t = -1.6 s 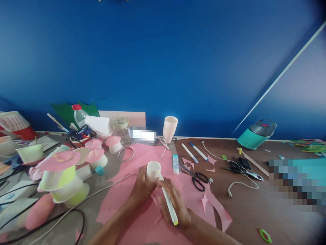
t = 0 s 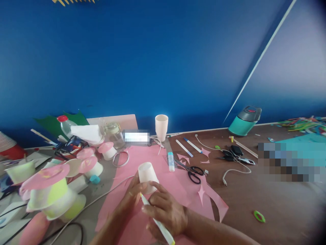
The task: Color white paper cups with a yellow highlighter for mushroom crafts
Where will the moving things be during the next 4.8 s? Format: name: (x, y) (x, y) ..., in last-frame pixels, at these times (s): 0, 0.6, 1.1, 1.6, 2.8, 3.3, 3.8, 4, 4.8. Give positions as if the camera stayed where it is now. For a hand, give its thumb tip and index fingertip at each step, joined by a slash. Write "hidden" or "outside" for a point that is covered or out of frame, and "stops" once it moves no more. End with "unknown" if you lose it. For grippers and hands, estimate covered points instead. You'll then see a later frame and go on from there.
yellow highlighter with white barrel: (158, 221) (164, 205) (163, 202) (165, 204) (162, 205) (166, 199) (163, 203) (166, 200) (165, 196)
left hand: (145, 182)/(150, 172) (154, 179)/(147, 168) (154, 180)/(147, 170) (155, 179)/(147, 170) (150, 175)/(146, 169) (153, 179)/(145, 168) (152, 177)/(146, 169) (154, 179)/(146, 168) (152, 177)/(145, 167)
right hand: (150, 225)/(142, 211) (154, 200)/(149, 190) (154, 199)/(148, 188) (155, 197)/(149, 189) (154, 199)/(147, 192) (158, 192)/(152, 185) (156, 195)/(149, 189) (159, 192)/(152, 184) (159, 192)/(154, 180)

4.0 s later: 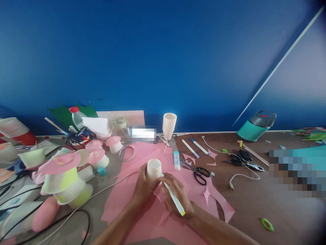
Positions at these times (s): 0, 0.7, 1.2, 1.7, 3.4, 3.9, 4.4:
yellow highlighter with white barrel: (173, 197) (172, 193) (173, 198) (172, 199) (169, 193) (171, 192) (173, 189)
left hand: (160, 175)/(151, 164) (158, 174)/(151, 163) (153, 171)/(154, 164) (148, 170)/(151, 164) (150, 172)/(155, 167) (150, 173)/(152, 169) (146, 171)/(151, 168)
right hand: (165, 188)/(159, 180) (166, 189)/(162, 177) (164, 191)/(159, 181) (166, 201)/(158, 182) (165, 194)/(160, 184) (166, 190)/(159, 182) (169, 184)/(163, 178)

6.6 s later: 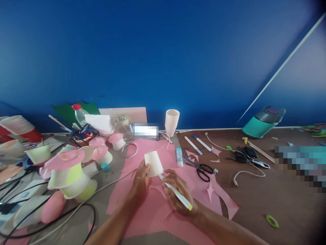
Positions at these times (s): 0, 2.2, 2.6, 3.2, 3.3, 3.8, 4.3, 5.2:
right hand: (167, 188)/(164, 183) (170, 187)/(164, 177) stops

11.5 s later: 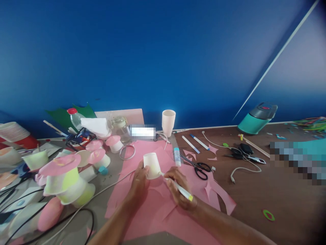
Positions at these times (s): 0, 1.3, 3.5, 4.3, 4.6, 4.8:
right hand: (168, 181)/(164, 182) (174, 178)/(168, 176) (172, 180)/(166, 178) (170, 179)/(166, 181) (167, 188)/(161, 179) (165, 188)/(159, 179)

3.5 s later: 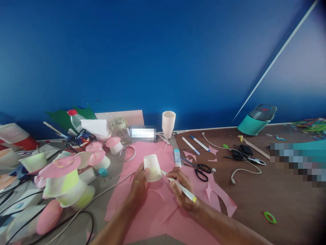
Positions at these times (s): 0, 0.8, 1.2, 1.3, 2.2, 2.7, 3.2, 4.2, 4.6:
yellow highlighter with white barrel: (180, 187) (180, 188) (176, 194) (174, 192) (174, 192) (180, 189) (175, 194) (177, 190) (176, 190)
right hand: (172, 182)/(167, 180) (170, 181)/(167, 184) (168, 190)/(162, 181) (166, 191)/(160, 181) (165, 189)/(159, 183) (171, 182)/(166, 185) (165, 187)/(159, 186) (167, 183)/(163, 181) (166, 185)/(161, 183)

